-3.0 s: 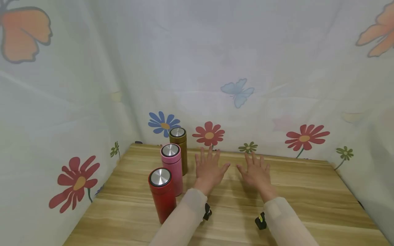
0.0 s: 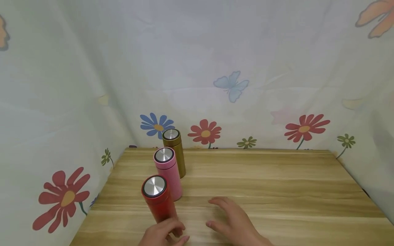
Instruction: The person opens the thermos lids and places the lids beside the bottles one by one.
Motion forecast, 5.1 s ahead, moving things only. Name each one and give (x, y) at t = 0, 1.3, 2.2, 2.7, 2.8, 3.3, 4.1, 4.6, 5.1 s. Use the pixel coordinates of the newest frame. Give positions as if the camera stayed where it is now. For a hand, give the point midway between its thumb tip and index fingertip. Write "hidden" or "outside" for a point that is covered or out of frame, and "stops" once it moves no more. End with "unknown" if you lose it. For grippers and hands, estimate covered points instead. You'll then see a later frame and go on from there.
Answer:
red thermos with steel-topped lid: (160, 203) (160, 203) (160, 204) (165, 201) (167, 199) (181, 194) (204, 186) (218, 184) (228, 184)
left hand: (186, 232) (159, 206) (162, 206) (167, 202) (169, 200) (181, 195) (202, 190) (214, 187) (224, 186)
right hand: (204, 208) (168, 205) (163, 206) (168, 204) (170, 203) (182, 198) (203, 191) (216, 189) (226, 190)

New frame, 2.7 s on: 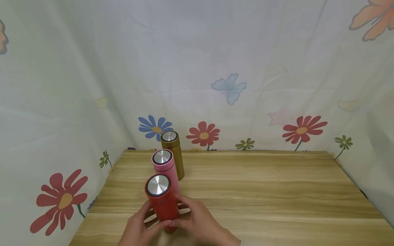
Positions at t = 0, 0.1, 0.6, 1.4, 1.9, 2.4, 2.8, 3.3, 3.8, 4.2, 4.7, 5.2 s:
red thermos with steel-topped lid: (163, 203) (165, 201) (179, 196) (202, 188) (216, 186) (227, 185) (229, 186) (227, 186) (227, 188) stops
left hand: (165, 204) (167, 202) (179, 197) (201, 192) (212, 189) (222, 188) (224, 188) (223, 188) (222, 190) (223, 191) (224, 191) (227, 192)
right hand: (166, 206) (168, 205) (180, 199) (202, 193) (214, 191) (224, 191) (226, 191) (224, 192) stops

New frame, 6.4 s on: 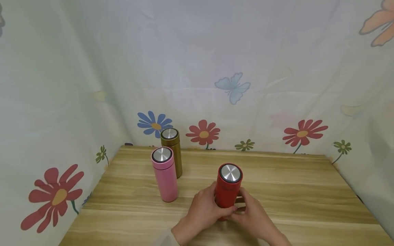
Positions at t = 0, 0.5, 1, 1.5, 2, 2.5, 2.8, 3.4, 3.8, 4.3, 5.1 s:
right hand: (221, 200) (227, 191) (226, 178) (218, 175) (217, 175) (218, 174) (218, 174) (220, 174) (220, 174) (220, 174) (217, 175)

